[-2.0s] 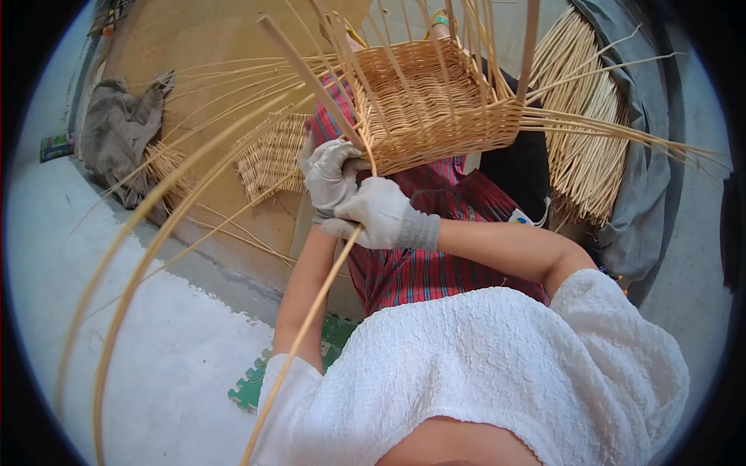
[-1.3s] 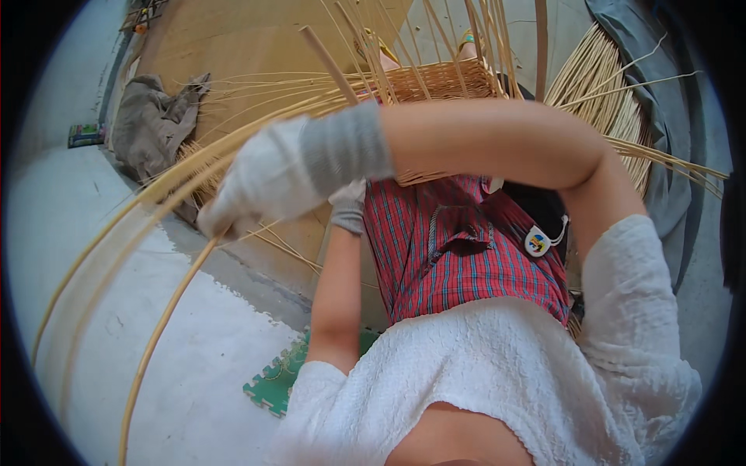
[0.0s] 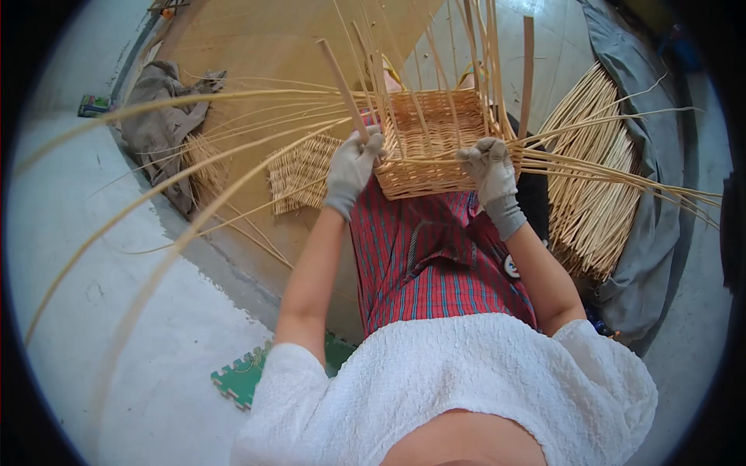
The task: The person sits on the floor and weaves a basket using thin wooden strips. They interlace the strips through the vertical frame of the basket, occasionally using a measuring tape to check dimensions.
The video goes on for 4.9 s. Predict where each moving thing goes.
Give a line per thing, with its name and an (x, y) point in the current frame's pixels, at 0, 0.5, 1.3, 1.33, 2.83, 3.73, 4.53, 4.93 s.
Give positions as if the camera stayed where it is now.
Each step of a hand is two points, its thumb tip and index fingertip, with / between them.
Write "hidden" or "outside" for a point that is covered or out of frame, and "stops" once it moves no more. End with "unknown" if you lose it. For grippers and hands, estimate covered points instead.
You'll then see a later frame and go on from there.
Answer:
thin wicker strip: (449, 160) (456, 153) (477, 148) (484, 146) hidden hidden hidden hidden
thin wicker strip: hidden (277, 201) (277, 201) (277, 201) (354, 299) (398, 116) (450, 91) (476, 146)
left hand: (372, 135)/(373, 131) (427, 152)/(421, 155) (414, 130)/(396, 120) (411, 126)/(392, 114) (320, 134)/(365, 140) (403, 154)/(390, 154) (396, 125)/(381, 129) (426, 137)/(415, 125)
right hand: (503, 142)/(481, 146) (488, 136)/(490, 125) (516, 134)/(508, 131) (525, 133)/(519, 130) (370, 287)/(382, 276) (412, 129)/(407, 115) (450, 99)/(438, 96) (497, 135)/(496, 125)

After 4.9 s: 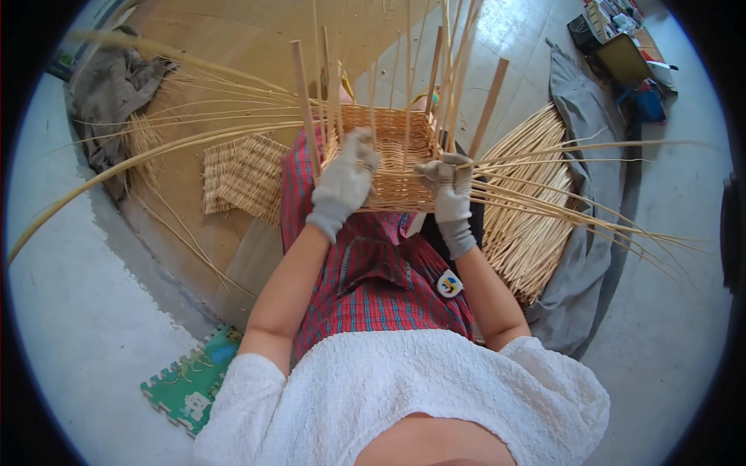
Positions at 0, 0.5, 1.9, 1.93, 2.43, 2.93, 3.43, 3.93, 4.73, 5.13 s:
woven wicker basket: (389, 161) (395, 165) (392, 165) (392, 165) (392, 165) (407, 164) (413, 169) (397, 161) (379, 159) (481, 214)
blue and white tape measure: (449, 284) (449, 284) (461, 204) (461, 201) (513, 71) (520, 74) (499, 180) (472, 170) (495, 228) (531, 123)
thin wicker strip: (417, 172) (445, 171) hidden hidden hidden hidden hidden hidden hidden hidden
left hand: (372, 158)/(363, 144) (397, 155)/(381, 163) (449, 218)/(452, 205) (451, 207)/(453, 191) (288, 45)/(290, 43) (285, 49)/(297, 41) (330, 103)/(299, 81) (304, 80)/(305, 108) (478, 145)/(474, 86) unknown
right hand: (441, 164)/(442, 155) (479, 159)/(474, 145) (451, 222)/(460, 196) (442, 214)/(455, 174) (511, 68)/(516, 73) (513, 71)/(518, 73) (509, 143)/(496, 148) (459, 143)/(455, 151) (520, 216)/(507, 209) (536, 82)/(523, 90)

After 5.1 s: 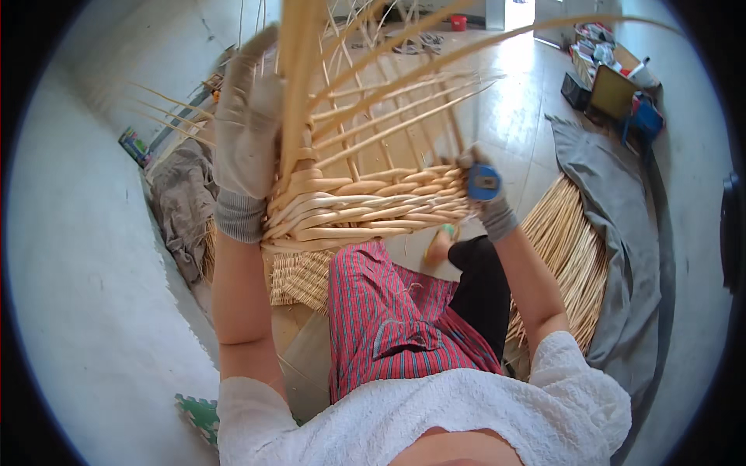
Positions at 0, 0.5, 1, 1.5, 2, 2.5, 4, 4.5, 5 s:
woven wicker basket: (367, 200) (428, 169) (446, 227) (445, 233) (440, 195) (429, 251) (423, 246) (411, 250) (412, 249)
blue and white tape measure: (483, 182) (525, 166) (509, 209) (512, 212) (510, 181) (472, 259) (378, 180) (427, 214) (473, 248)
left hand: (263, 86)/(269, 45) (315, 116)/(351, 107) (370, 181)/(387, 179) (356, 184)/(375, 184) (340, 139)/(360, 138) (334, 214)/(354, 208) (401, 280)/(391, 251) (313, 192)/(330, 198) (318, 204)/(349, 214)
right hand: (475, 150)/(462, 160) (541, 133)/(522, 142) (516, 189)/(505, 196) (521, 190)/(506, 196) (524, 157)/(511, 165) (489, 234)/(476, 237) (379, 158)/(374, 171) (425, 214)/(430, 215) (469, 238)/(471, 252)

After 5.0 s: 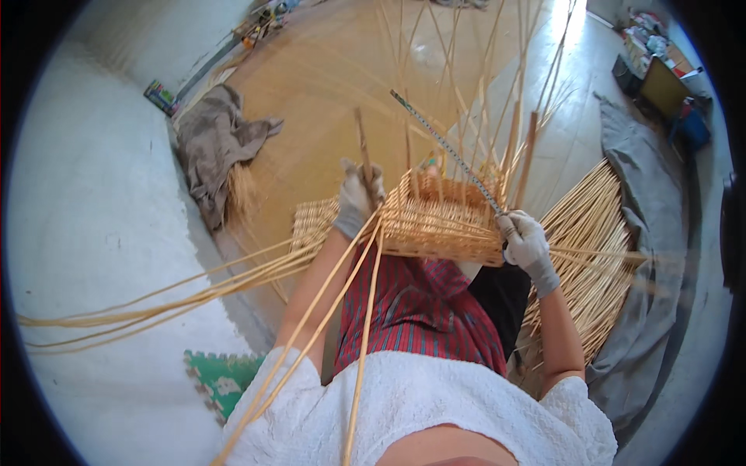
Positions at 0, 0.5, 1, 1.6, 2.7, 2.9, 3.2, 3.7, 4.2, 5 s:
woven wicker basket: (441, 219) (450, 217) (450, 217) (450, 217) (450, 223) (461, 219) (458, 224) (455, 221) stops
blue and white tape measure: (506, 231) (528, 127) (550, 121) (543, 120) (484, 339) stops
thin wicker strip: hidden hidden hidden hidden (504, 183) (417, 130) (421, 101) (435, 271) (461, 232) (462, 236)
left hand: (344, 159)/(378, 172) (355, 110)/(362, 97) (354, 112)/(353, 103) (362, 109)/(361, 99) (415, 180)/(412, 178) (422, 187)/(421, 187) (418, 188)/(402, 174) (413, 226)/(413, 235) (419, 232)/(418, 235) (422, 219)/(412, 225)
right hand: (503, 219)/(504, 234) (514, 122)/(529, 137) (544, 118)/(532, 104) (550, 121)/(533, 105) (465, 189)/(462, 180) (414, 149)/(409, 135) (412, 146)/(415, 143) (454, 280)/(462, 280) (464, 225)/(471, 208) (483, 226)/(481, 221)

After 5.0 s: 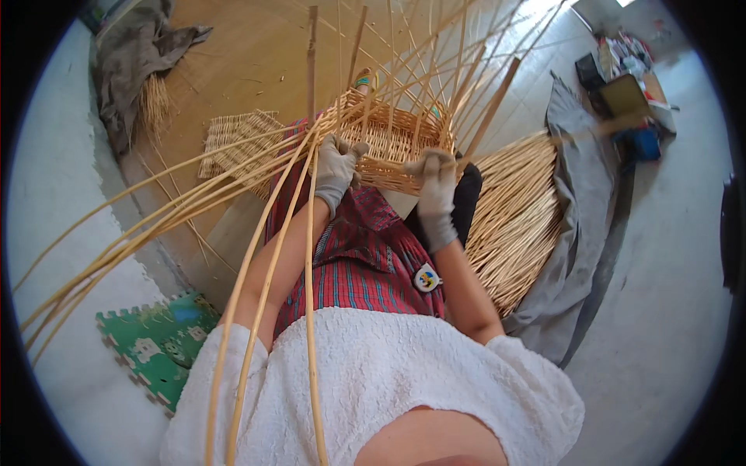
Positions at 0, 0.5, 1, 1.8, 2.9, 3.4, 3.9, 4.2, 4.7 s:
thin wicker strip: (406, 165) (413, 88) (471, 50) (527, 187) (526, 167) (518, 176) (551, 192) (455, 180) (362, 114)
left hand: (360, 142)/(346, 147) (397, 152)/(385, 152) (397, 156)/(388, 161) (406, 135)/(383, 118) (432, 215)/(443, 170) (421, 210)/(439, 179) (426, 206)/(441, 172) (447, 188)/(434, 159) (412, 135)/(420, 130)
right hand: (431, 159)/(429, 153) (413, 97)/(416, 75) (453, 5)/outside (508, 178)/(508, 172) (512, 154)/(493, 157) (504, 163)/(483, 165) (538, 194)/(508, 188) (393, 177)/(395, 160) (428, 170)/(445, 154)

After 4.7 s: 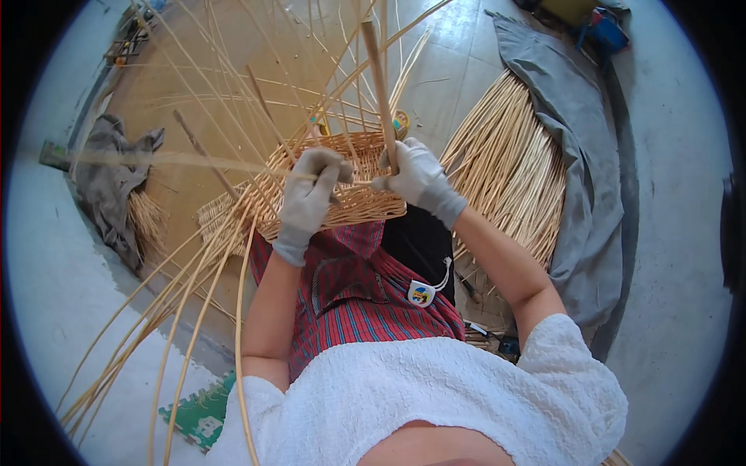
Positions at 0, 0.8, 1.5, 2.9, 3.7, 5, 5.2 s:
woven wicker basket: (332, 184) (317, 185) (326, 193) (326, 193) (308, 181) (318, 178) (317, 180)
thin wicker strip: hidden hidden (281, 314) (296, 279) (402, 165) (327, 154) (405, 188)
left hand: (336, 165)/(342, 156) (379, 172)/(367, 142) (261, 257)/(256, 251) (242, 262)/(209, 235) (268, 238)/(252, 229) (284, 205)/(266, 196) (294, 229)/(279, 218)
right hand: (379, 184)/(390, 158) (387, 152)/(394, 141) (297, 263)/(291, 253) (300, 363)/(310, 334) (358, 178)/(350, 170) (305, 175)/(301, 148) (361, 195)/(355, 186)

